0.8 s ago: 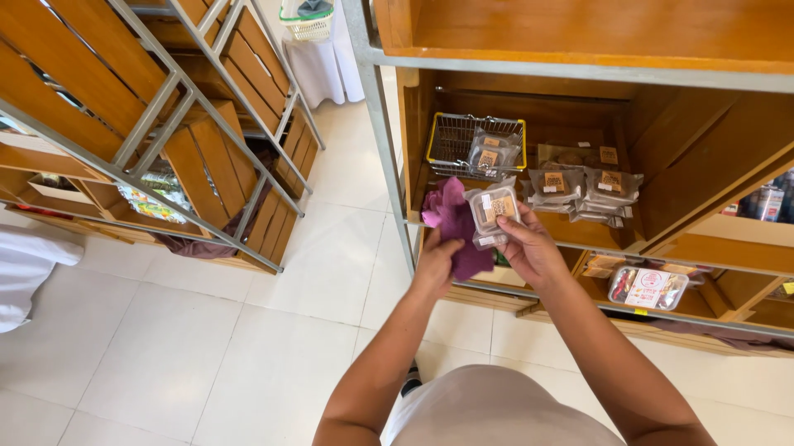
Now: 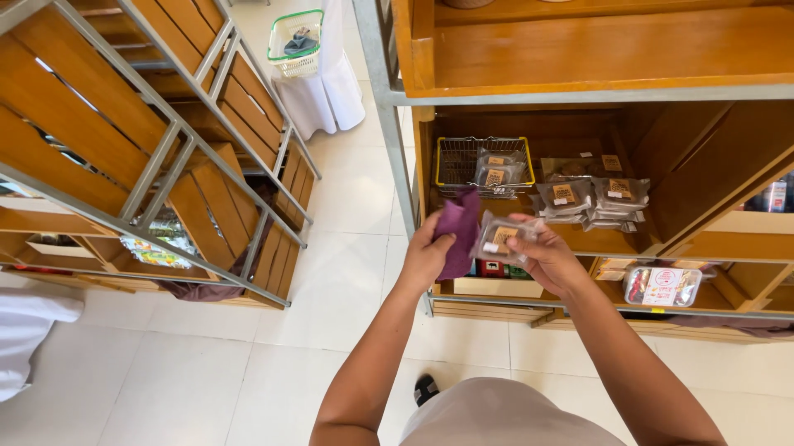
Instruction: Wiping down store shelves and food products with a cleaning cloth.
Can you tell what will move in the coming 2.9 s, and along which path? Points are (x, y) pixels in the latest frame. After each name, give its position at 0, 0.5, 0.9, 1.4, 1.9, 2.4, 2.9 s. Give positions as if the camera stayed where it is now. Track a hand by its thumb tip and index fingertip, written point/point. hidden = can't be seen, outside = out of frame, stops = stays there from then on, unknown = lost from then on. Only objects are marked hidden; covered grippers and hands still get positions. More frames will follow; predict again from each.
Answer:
purple cleaning cloth: (458, 233) (478, 242) (476, 243) (477, 225) (453, 207) (438, 209) (444, 211)
clear snack packet with orange label: (502, 239) (480, 289) (513, 219) (511, 214) (471, 138) (459, 141) (451, 145)
left hand: (451, 237)/(453, 211) (469, 249)/(492, 226) (478, 248)/(477, 229) (486, 229)/(454, 207) (454, 210)/(432, 183) (440, 217)/(422, 189) (444, 219)/(429, 190)
right hand: (516, 238)/(514, 217) (487, 293)/(482, 275) (526, 220)/(525, 207) (509, 232)/(512, 207) (487, 133)/(482, 117) (469, 140)/(463, 125) (457, 141)/(455, 128)

